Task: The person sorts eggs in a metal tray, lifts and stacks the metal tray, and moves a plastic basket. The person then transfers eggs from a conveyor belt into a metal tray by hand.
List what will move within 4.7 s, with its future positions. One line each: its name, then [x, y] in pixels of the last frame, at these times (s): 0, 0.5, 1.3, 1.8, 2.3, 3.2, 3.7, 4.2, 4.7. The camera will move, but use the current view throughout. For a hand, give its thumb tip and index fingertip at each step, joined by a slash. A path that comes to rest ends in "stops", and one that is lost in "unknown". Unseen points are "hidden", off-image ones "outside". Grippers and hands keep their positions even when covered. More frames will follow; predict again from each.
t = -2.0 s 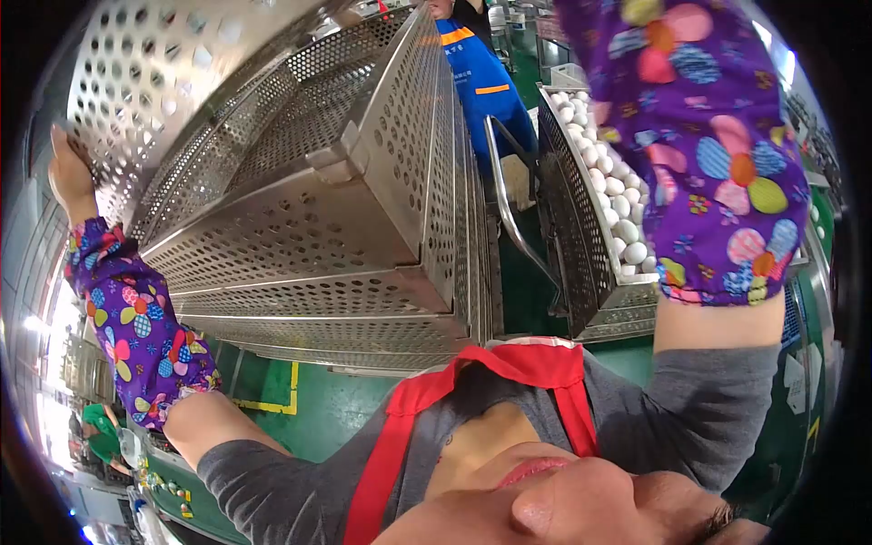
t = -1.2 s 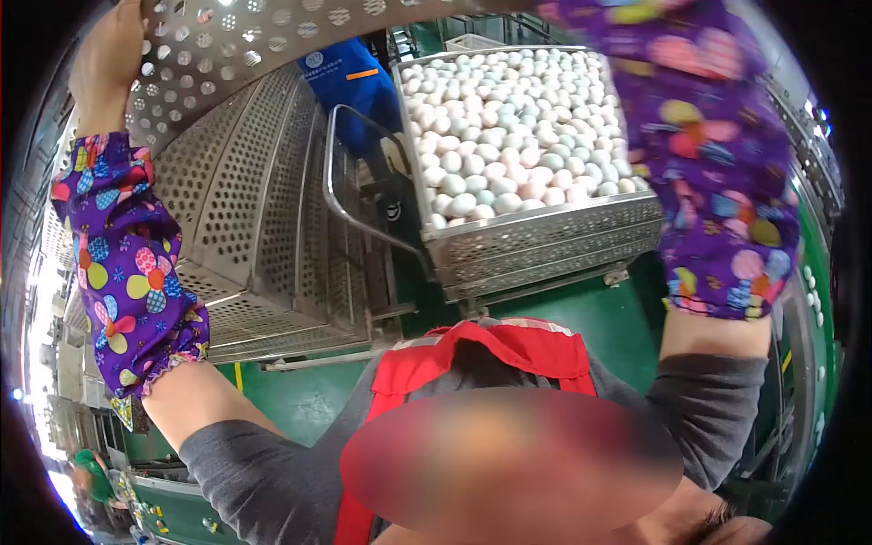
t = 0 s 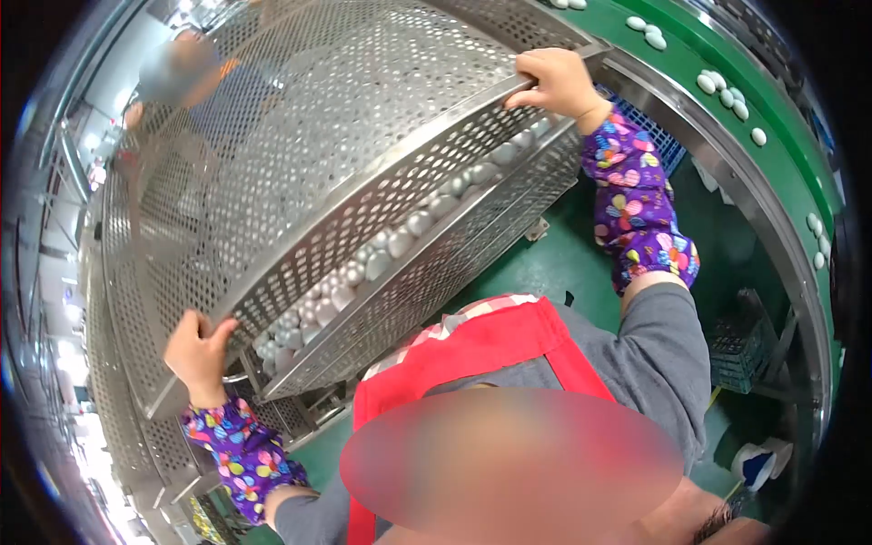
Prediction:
perforated metal tray: [334, 136] [350, 123] [279, 196] [277, 184] [321, 128] stops
left hand: [234, 321]/[200, 334] [243, 333]/[209, 344] [238, 327]/[210, 342] [195, 319]/[206, 332] [149, 232]/[134, 213] [228, 96]/[220, 83] unknown
right hand: [505, 104]/[529, 75] [512, 102]/[537, 71] [504, 70]/[512, 61] [507, 44]/[514, 59] [397, 76]/[422, 80] [357, 104]/[389, 99] [346, 108]/[379, 105] [348, 152]/[375, 145] [346, 171]/[373, 162]

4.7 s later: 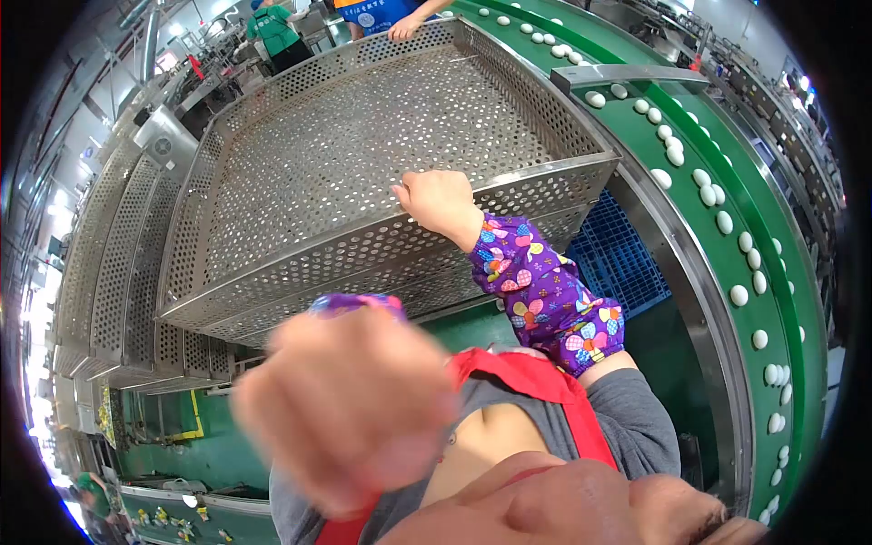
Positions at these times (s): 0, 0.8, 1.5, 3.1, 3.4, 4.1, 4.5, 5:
white plastic basket: hidden hidden hidden [408, 19] [408, 19] [278, 59] [340, 20] [464, 55]
left hand: [308, 506]/[341, 507] [271, 135]/[276, 162] [323, 252]/[356, 280] [502, 255]/[519, 240] [547, 264]/[545, 186] [191, 172]/[210, 180] [238, 144]/[252, 145] [355, 27]/[335, 26]
right hand: [395, 192]/[414, 194] [402, 179]/[421, 182] [417, 179]/[433, 181] [431, 179]/[444, 181] [435, 180]/[440, 173] [263, 61]/[273, 45] outside [571, 12]/[553, 16]

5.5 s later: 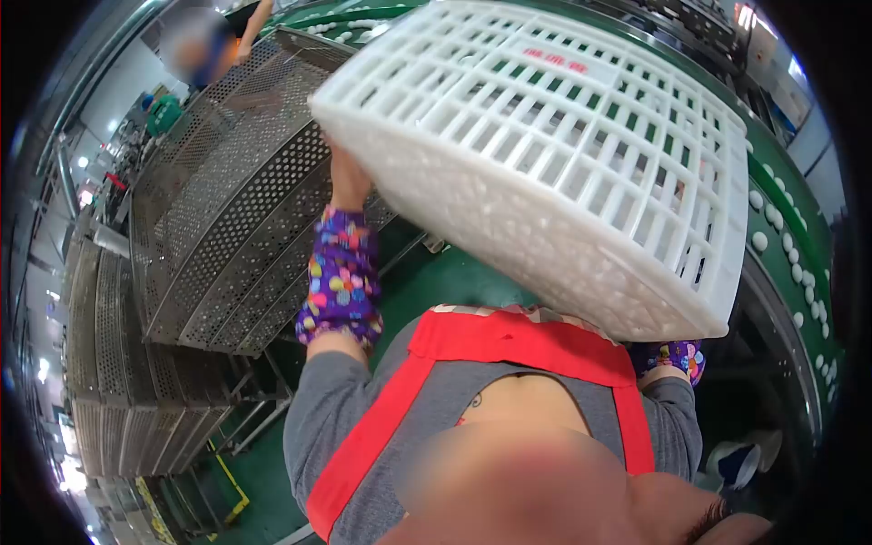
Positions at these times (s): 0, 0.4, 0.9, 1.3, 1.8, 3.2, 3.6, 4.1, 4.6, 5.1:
white plastic basket: [545, 170] [493, 294] [480, 329] [473, 293] [460, 271] stops
left hand: [321, 132]/[349, 106] [348, 286]/[371, 279] [377, 330]/[385, 332] [398, 319]/[388, 331] [395, 354]/[385, 357] [436, 290]/[427, 285] [442, 278]/[433, 276] [431, 291]/[424, 289] [395, 353]/[391, 358] [400, 332]/[395, 332]
right hand: [634, 118]/[608, 121] [587, 238]/[567, 242] [535, 247]/[517, 264] [503, 235]/[504, 242] [535, 306]/[541, 305] [601, 115]/[606, 114] [599, 116]/[605, 114] [602, 112]/[613, 118] [612, 121]/[622, 124] [612, 121]/[621, 123]

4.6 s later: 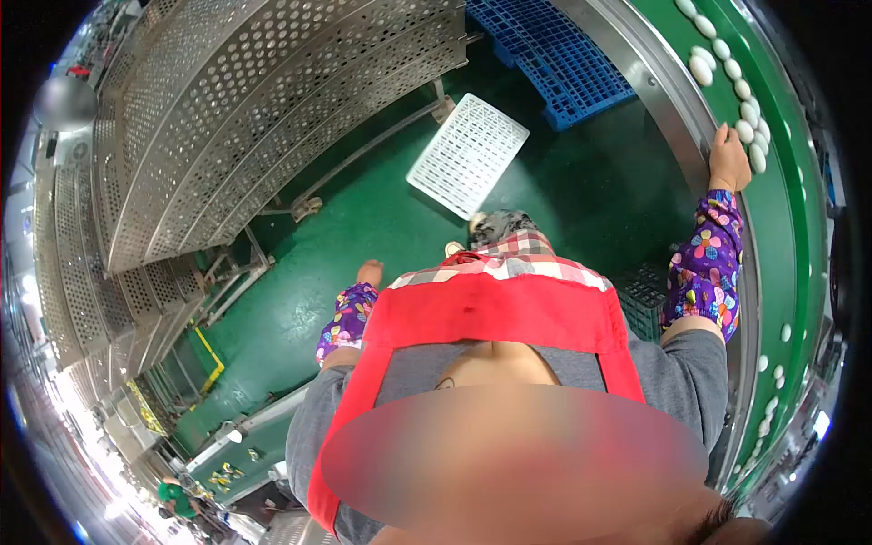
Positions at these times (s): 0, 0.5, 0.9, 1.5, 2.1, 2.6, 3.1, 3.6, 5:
left hand: [385, 262]/[379, 264] [394, 243]/[387, 239] [411, 226]/[403, 226] [412, 96]/[411, 91] outside outside outside [590, 3]/outside outside
right hand: [721, 124]/[726, 129] [722, 124]/[725, 127] [713, 115]/[715, 132] [680, 62]/[683, 71] [631, 58]/[637, 68] [608, 4]/outside outside/[621, 11] [601, 15]/[621, 18] outside

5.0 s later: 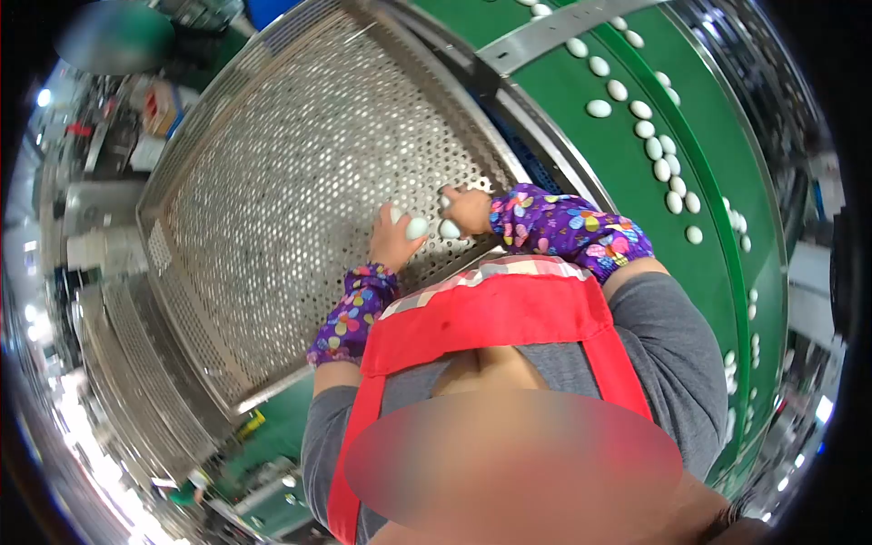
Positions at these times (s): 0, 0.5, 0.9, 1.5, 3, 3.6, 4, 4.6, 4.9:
handful of pale eggs: [409, 223] [468, 188] hidden hidden hidden hidden hidden hidden hidden
handful of pale eggs: [448, 218] [509, 190] hidden hidden hidden hidden hidden hidden hidden
handful of pale eggs: hidden [606, 87] [606, 87] [601, 111] [414, 67] [344, 126] [369, 80] hidden hidden
handful of pale eggs: hidden [656, 137] [644, 140] [642, 139] [473, 49] [371, 111] [396, 84] hidden hidden
handful of pale eggs: hidden hidden hidden hidden hidden hidden [428, 16] [450, 45] [506, 49]
handful of pale eggs: hidden hidden hidden hidden [493, 6] [493, 6] [493, 6] [524, 41] [531, 45]
left hand: [424, 240]/[410, 219] [454, 146]/[449, 123] [584, 99]/[581, 74] [604, 128]/[601, 113] [434, 93]/[417, 78] [360, 140]/[346, 134] [397, 58]/[394, 50] [458, 55]/[458, 47] [516, 61]/[508, 51]
right hand: [466, 238]/[452, 220] [595, 146]/[602, 129] [629, 138]/[645, 135] [623, 143]/[635, 143] [466, 72]/[465, 56] [375, 132]/[366, 116] [484, 47]/[486, 35] [513, 53]/[522, 47] [521, 62]/[529, 57]

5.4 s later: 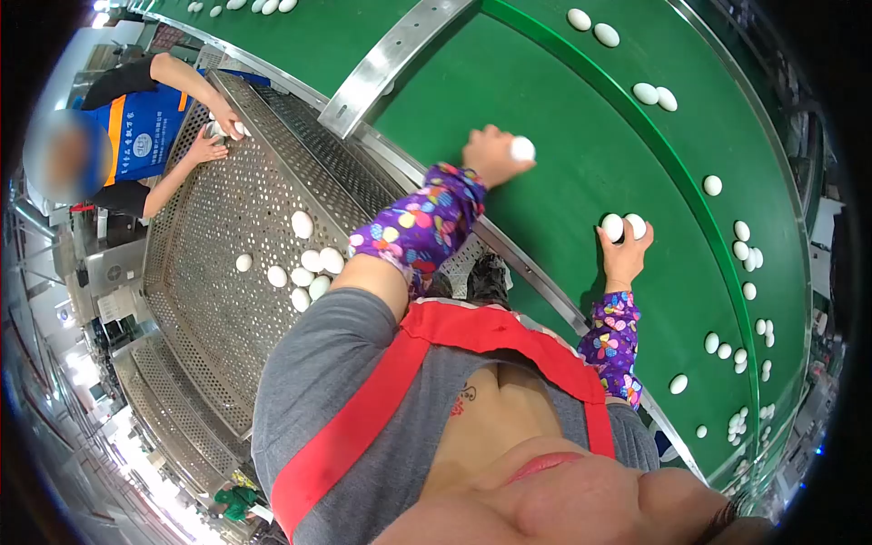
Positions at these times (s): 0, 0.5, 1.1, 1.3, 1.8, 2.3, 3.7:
handful of pale eggs: [515, 147] [438, 101] [314, 172] [239, 255] [264, 260] [262, 223] hidden
handful of pale eggs: [623, 228] [641, 242] [452, 150] [241, 219] [259, 210] [223, 203] hidden
handful of pale eggs: hidden hidden hidden hidden hidden [256, 27] outside
handful of pale eggs: hidden hidden hidden hidden hidden [270, 2] outside
left hand: [530, 165]/[510, 145] [469, 111]/[443, 99] [338, 196]/[332, 166] [250, 251]/[245, 252] [276, 264]/[268, 257] [269, 232]/[259, 222] [461, 13]/outside
right hand: [602, 229]/[623, 219] [624, 235]/[644, 235] [464, 147]/[465, 136] [264, 216]/[264, 203] [275, 219]/[270, 198] [265, 212]/[251, 204] outside

